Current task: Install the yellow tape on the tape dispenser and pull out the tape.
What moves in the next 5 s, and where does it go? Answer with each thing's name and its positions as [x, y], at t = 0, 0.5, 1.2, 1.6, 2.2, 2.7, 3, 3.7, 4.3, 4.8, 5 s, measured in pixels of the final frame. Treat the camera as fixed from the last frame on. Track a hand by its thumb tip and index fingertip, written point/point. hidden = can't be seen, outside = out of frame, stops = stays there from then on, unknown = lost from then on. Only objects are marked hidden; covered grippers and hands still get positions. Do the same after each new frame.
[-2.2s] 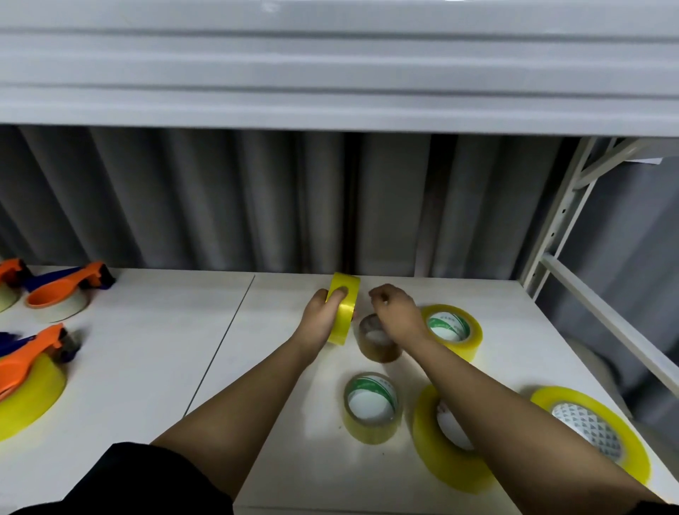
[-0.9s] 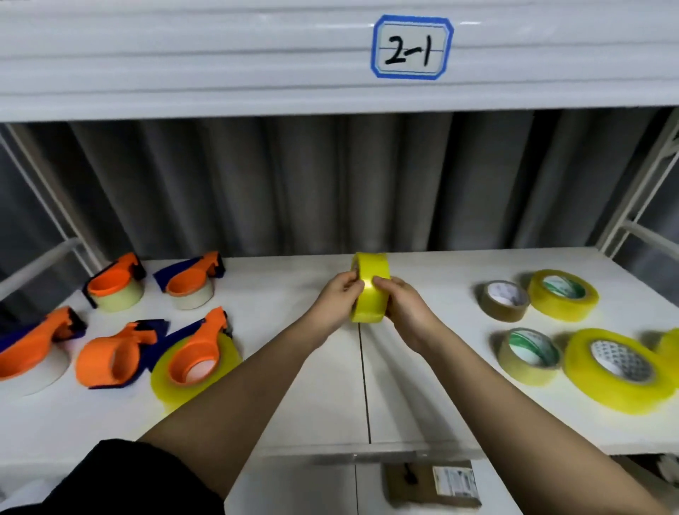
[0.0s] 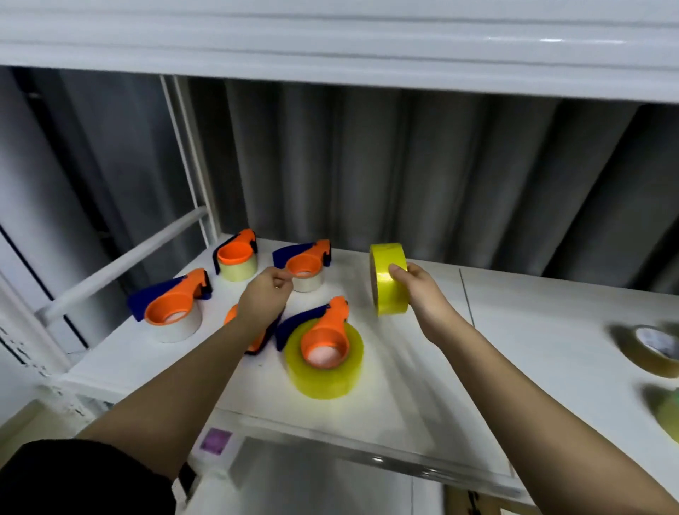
yellow tape roll: [388, 278] [316, 259] [285, 267] [245, 272] [219, 270] [225, 278] [207, 279] [180, 280] [167, 281] [177, 291] [182, 293]
orange and blue tape dispenser: [250, 332] [250, 332] [248, 321] [214, 286] [213, 262] [217, 269] [220, 248] [218, 245] [208, 245] [211, 252] [214, 252]
left hand: [287, 280]/[290, 278] [237, 280]/[242, 274] [235, 313]/[240, 320] [202, 276]/[202, 274] [194, 252]/[208, 237] [193, 252]/[213, 247] [206, 263]/[225, 257] [178, 269]/[196, 275] [163, 273]/[184, 272] [176, 274]/[186, 290] [177, 277]/[186, 292]
right hand: [390, 264]/[384, 265] [320, 245]/[319, 245] [287, 248]/[284, 253] [250, 252]/[246, 261] [223, 253]/[234, 246] [230, 265]/[236, 264] [199, 262]/[234, 249] [183, 270]/[206, 249] [180, 258]/[185, 258] [209, 246]/[215, 256] [226, 242]/[228, 251]

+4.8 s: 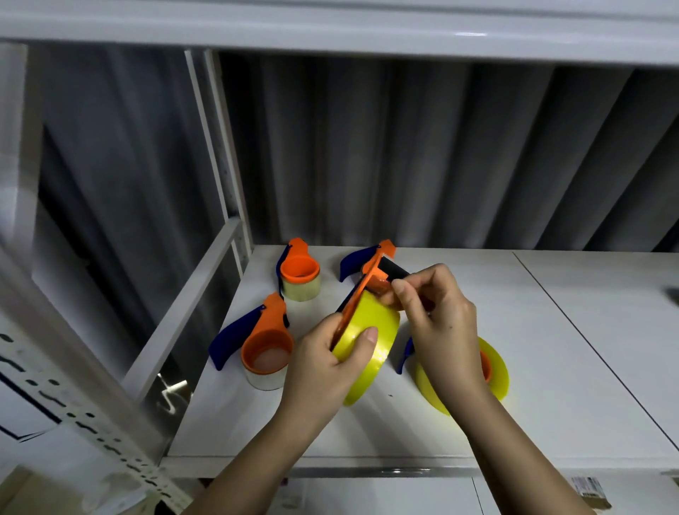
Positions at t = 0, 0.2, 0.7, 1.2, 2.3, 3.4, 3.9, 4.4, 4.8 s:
yellow tape roll: [366, 343] [369, 344] [374, 340] [377, 341] [358, 381] [351, 402] stops
orange and blue tape dispenser: [366, 285] [371, 283] [378, 278] [386, 278] [376, 319] [366, 343] [364, 340] stops
left hand: [376, 325]/[362, 338] [378, 328]/[364, 341] [384, 323]/[377, 324] [381, 318]/[379, 332] [390, 340]/[354, 307] [374, 351]/[363, 348] [374, 349]/[360, 351] [366, 334]/[378, 357] [365, 337]/[359, 345]
right hand: [393, 281]/[399, 292] [403, 272]/[408, 282] [419, 247]/[421, 257] [420, 240]/[425, 251] [394, 274]/[401, 283] [372, 304]/[382, 302] [373, 302]/[380, 304] [391, 306]/[396, 314] [392, 309]/[396, 316]

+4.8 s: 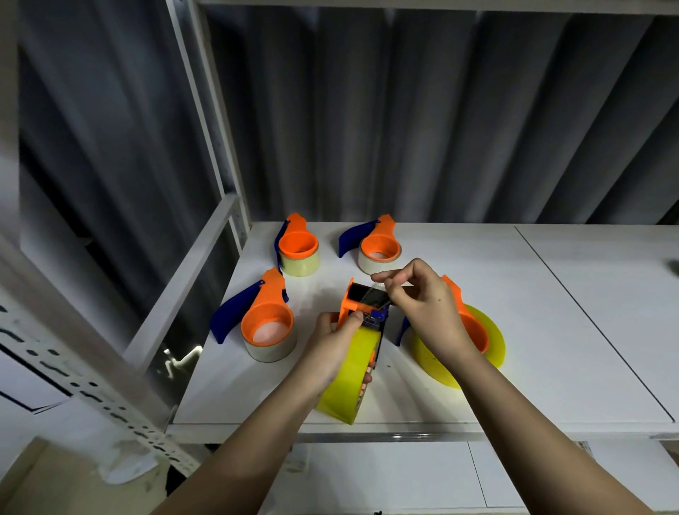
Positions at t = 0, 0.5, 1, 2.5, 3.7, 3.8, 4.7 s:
yellow tape roll: [349, 373] [349, 374] [350, 374] [348, 375] [345, 384] [346, 381] [336, 382]
left hand: [362, 309]/[356, 317] [357, 309]/[355, 316] [359, 308]/[359, 317] [362, 328]/[358, 324] [361, 341]/[350, 318] [355, 355]/[351, 322] [356, 341]/[348, 316]
right hand: [390, 281]/[393, 288] [378, 275]/[383, 281] [380, 283]/[370, 272] [362, 280]/[373, 284] [370, 267]/[383, 272] [376, 260]/[389, 268] [373, 256]/[386, 267]

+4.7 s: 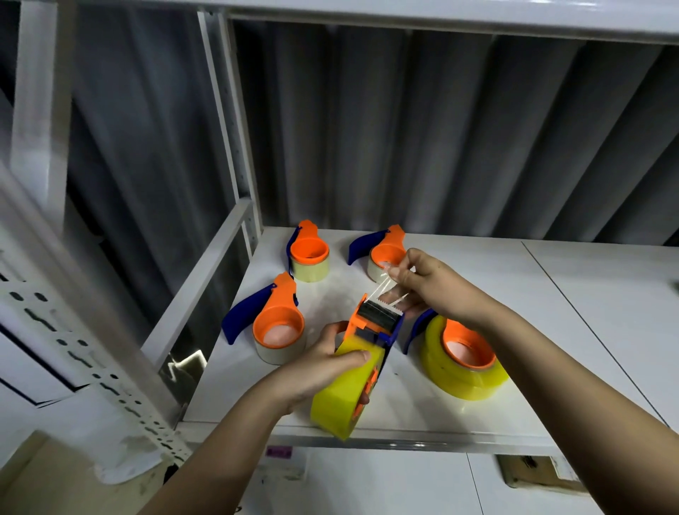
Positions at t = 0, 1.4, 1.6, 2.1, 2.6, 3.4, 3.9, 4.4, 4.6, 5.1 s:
left hand: [368, 346]/[359, 322] [360, 346]/[357, 316] [361, 347]/[356, 318] [385, 264]/[381, 266] [385, 262]/[382, 270] [386, 258]/[382, 258] [384, 263]/[391, 268] [382, 261]/[384, 269] [381, 261]/[384, 269] [382, 262]/[392, 271]
right hand: [387, 264]/[399, 275] [391, 249]/[402, 260] [386, 250]/[398, 260] [381, 247]/[392, 257] [395, 235]/[402, 251] [391, 250]/[394, 267] [393, 250]/[393, 275] [416, 268]/[408, 256] [402, 270]/[404, 254] [397, 258]/[402, 258]

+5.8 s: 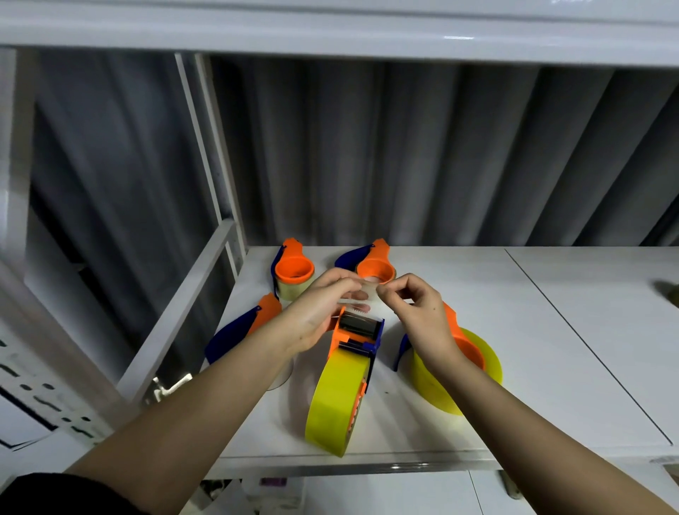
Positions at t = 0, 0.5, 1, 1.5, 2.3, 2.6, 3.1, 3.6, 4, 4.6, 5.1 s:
left hand: [359, 281]/[366, 281] [358, 286]/[362, 288] [356, 283]/[358, 287] [360, 276]/[362, 286] [360, 287]/[361, 286] [358, 288]/[360, 290] [353, 288]/[359, 291] [348, 293]/[349, 297] [341, 306]/[341, 308] [341, 312]/[344, 326] [312, 309]/[315, 310]
right hand: [379, 288]/[379, 294] [374, 295]/[368, 300] [378, 274]/[375, 292] [368, 281]/[368, 298] [365, 291]/[370, 304] [365, 290]/[366, 307] [359, 293]/[366, 298] [357, 301]/[354, 309] [354, 306]/[353, 313] [354, 316]/[345, 317] [363, 312]/[351, 307]

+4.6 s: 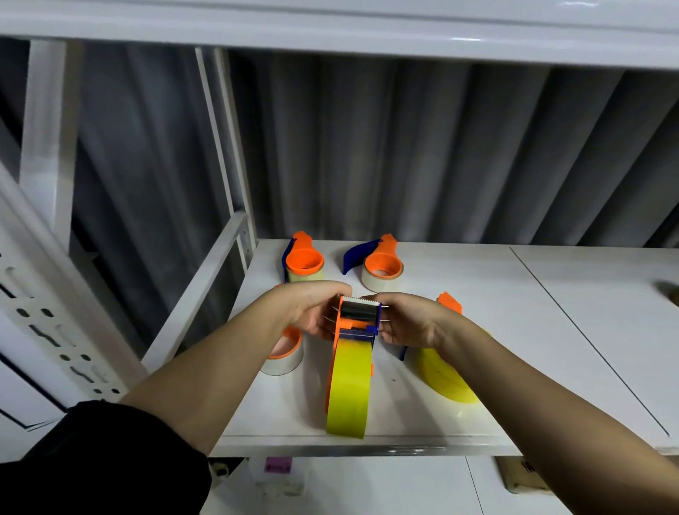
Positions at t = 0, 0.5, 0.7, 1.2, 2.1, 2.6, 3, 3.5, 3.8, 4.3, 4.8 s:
yellow tape roll: [350, 388] [348, 385] [350, 383] [347, 374] [361, 348] [360, 343] [357, 338] [359, 320] [367, 311] [373, 306] [354, 325]
orange and blue tape dispenser: [356, 324] [359, 323] [362, 322] [363, 317] [383, 291] [380, 286] [375, 282] [367, 267] [368, 262] [354, 277] [353, 302]
left hand: [352, 301]/[355, 314] [324, 298]/[326, 299] [344, 318]/[339, 339] [349, 329]/[348, 334] [361, 304]/[366, 307] [361, 299]/[363, 304] [359, 295]/[359, 302] [366, 314]/[370, 305] [375, 327]/[357, 289] [383, 319]/[365, 280] [387, 335]/[373, 312]
right hand: [364, 305]/[356, 306] [373, 302]/[361, 297] [372, 300]/[361, 295] [386, 287]/[360, 290] [400, 258]/[384, 253] [410, 257]/[390, 252] [407, 265]/[387, 252] [408, 274]/[405, 270] [367, 302]/[377, 285] [376, 285]/[368, 292] [375, 298]/[384, 299]

